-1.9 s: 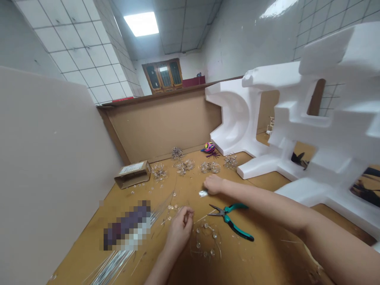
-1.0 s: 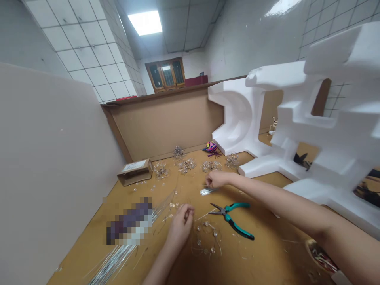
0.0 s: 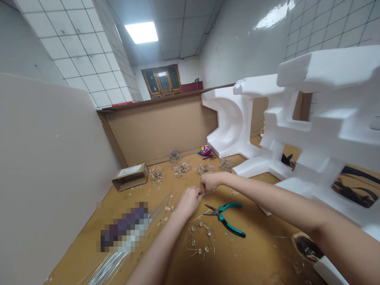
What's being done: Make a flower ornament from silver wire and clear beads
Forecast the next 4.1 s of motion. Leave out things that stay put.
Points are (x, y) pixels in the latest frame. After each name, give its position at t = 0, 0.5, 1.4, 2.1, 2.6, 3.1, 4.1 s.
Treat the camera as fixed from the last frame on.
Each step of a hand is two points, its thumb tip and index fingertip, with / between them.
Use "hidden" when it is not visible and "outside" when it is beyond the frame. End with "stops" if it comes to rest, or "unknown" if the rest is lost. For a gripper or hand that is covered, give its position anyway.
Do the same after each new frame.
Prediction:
teal-handled needle-nose pliers: (220, 214) (220, 214) (220, 214) (220, 214) (222, 213) (223, 205) (224, 185)
left hand: (201, 196)/(205, 197) (199, 191)/(198, 194) (197, 187)/(194, 189) (196, 187)/(196, 188) (197, 186)/(197, 191) (195, 187)/(196, 191) (196, 190)/(196, 195)
right hand: (205, 195)/(204, 193) (202, 192)/(202, 193) (198, 185)/(201, 187) (195, 190)/(199, 193) (236, 234)/(224, 207) (230, 215)/(226, 206) (227, 180)/(223, 176)

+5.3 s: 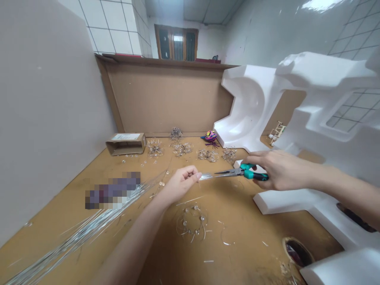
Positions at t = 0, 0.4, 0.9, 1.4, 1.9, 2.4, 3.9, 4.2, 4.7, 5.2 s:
teal-handled needle-nose pliers: hidden (232, 179) (229, 180) (235, 182) (234, 200) (228, 208) (240, 201) stops
silver wire flower ring with clear beads: (192, 221) (192, 221) (192, 221) (192, 221) (192, 221) (192, 221) (192, 221) (192, 224) (193, 217) (196, 212)
short piece of silver wire: (206, 174) (200, 175) (200, 178) (206, 183) (198, 170) (205, 185) (208, 200) (207, 198) (208, 195) (206, 195)
left hand: (203, 175)/(196, 183) (204, 176)/(195, 183) (204, 178)/(197, 185) (205, 177)/(202, 186) (200, 172)/(196, 179) (209, 190)/(203, 198) (201, 222)/(205, 210) (199, 217)/(198, 210) (198, 206)/(200, 203) (201, 201)/(199, 199)

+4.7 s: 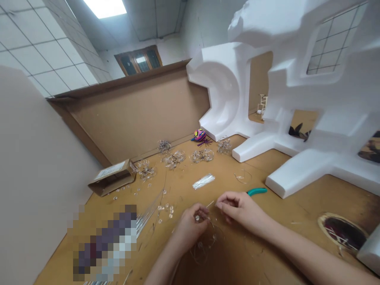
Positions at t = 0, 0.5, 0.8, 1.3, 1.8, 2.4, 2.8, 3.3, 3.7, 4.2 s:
silver wire flower ring with clear beads: (205, 236) (206, 228) (207, 229) (211, 230) (218, 230) (218, 240) (215, 234) (216, 224) (219, 227) (219, 227)
left hand: (208, 219)/(209, 214) (208, 212)/(205, 210) (209, 213)/(208, 210) (213, 212)/(210, 211) (215, 216)/(217, 207) (208, 210)/(209, 212) (204, 206)/(203, 209) (203, 206)/(202, 208) (201, 206)/(201, 208) (202, 207)/(204, 210)
right hand: (217, 205)/(219, 210) (218, 207)/(219, 213) (219, 209)/(217, 213) (218, 208)/(216, 213) (214, 212)/(218, 216) (223, 220)/(229, 221) (230, 229)/(232, 234) (223, 211)/(223, 210) (222, 211)/(221, 210) (222, 213)/(222, 212)

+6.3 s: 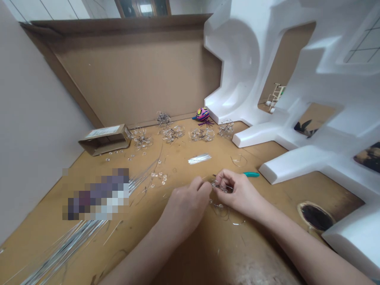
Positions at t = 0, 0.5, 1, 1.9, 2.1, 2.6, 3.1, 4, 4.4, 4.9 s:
silver wire flower ring with clear beads: (218, 199) (220, 201) (219, 202) (222, 198) (222, 197) (220, 194) (214, 200) (217, 202) (214, 203) (210, 208)
left hand: (202, 192)/(202, 198) (202, 197)/(208, 199) (204, 189)/(205, 195) (201, 187)/(207, 188) (200, 187)/(207, 190) (203, 183)/(206, 185) (207, 188)/(205, 184) (200, 188)/(207, 188) (208, 181)/(210, 186) (205, 176)/(206, 187)
right hand: (217, 190)/(219, 188) (216, 191)/(217, 188) (218, 185)/(219, 190) (221, 179)/(218, 176) (221, 178)/(218, 174) (222, 178)/(218, 173) (214, 185)/(214, 186) (213, 187)/(214, 187) (213, 183)/(215, 185) (211, 186)/(214, 192)

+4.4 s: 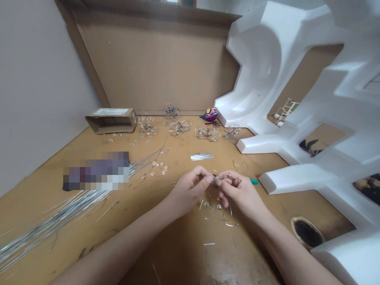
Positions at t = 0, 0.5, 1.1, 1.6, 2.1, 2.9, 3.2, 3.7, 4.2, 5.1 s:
teal-handled needle-nose pliers: (252, 181) (252, 181) (252, 181) (234, 195) (258, 169) (234, 189) (238, 190) (237, 194) (243, 197) (240, 198)
silver wire flower ring with clear beads: (214, 200) (210, 203) (206, 202) (204, 217) (199, 218) (202, 231) (203, 219) (202, 219) (203, 217) (208, 224)
left hand: (212, 177)/(213, 183) (210, 172)/(209, 183) (210, 174)/(206, 186) (207, 172)/(207, 190) (204, 173)/(201, 193) (212, 189)/(207, 206) (207, 175)/(207, 192) (210, 176)/(214, 193) (212, 179)/(220, 196) (218, 187)/(226, 203)
right hand: (216, 181)/(217, 183) (214, 183)/(215, 189) (222, 178)/(217, 180) (240, 209)/(227, 182) (252, 182)/(244, 174) (220, 203)/(219, 196) (223, 202)/(221, 194) (223, 207)/(226, 201) (234, 211)/(234, 206) (228, 209)/(226, 200)

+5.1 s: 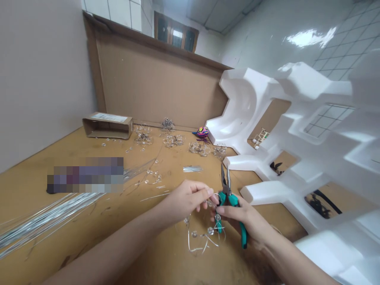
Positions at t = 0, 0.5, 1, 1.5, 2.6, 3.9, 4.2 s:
teal-handled needle-nose pliers: (228, 199) (231, 201) (230, 202) (232, 203) (232, 207) (233, 210) (233, 210)
silver wire flower ring with clear beads: (204, 220) (203, 216) (206, 216) (208, 221) (210, 225) stops
left hand: (213, 190)/(217, 204) (213, 186)/(219, 200) (212, 185)/(216, 198) (213, 187)/(217, 200) (218, 211)/(217, 209) (219, 197)/(217, 207) (219, 197)/(219, 210)
right hand: (219, 207)/(217, 202) (220, 209)/(219, 203) (220, 211)/(219, 205) (219, 205)/(220, 209) (219, 213)/(220, 212) stops

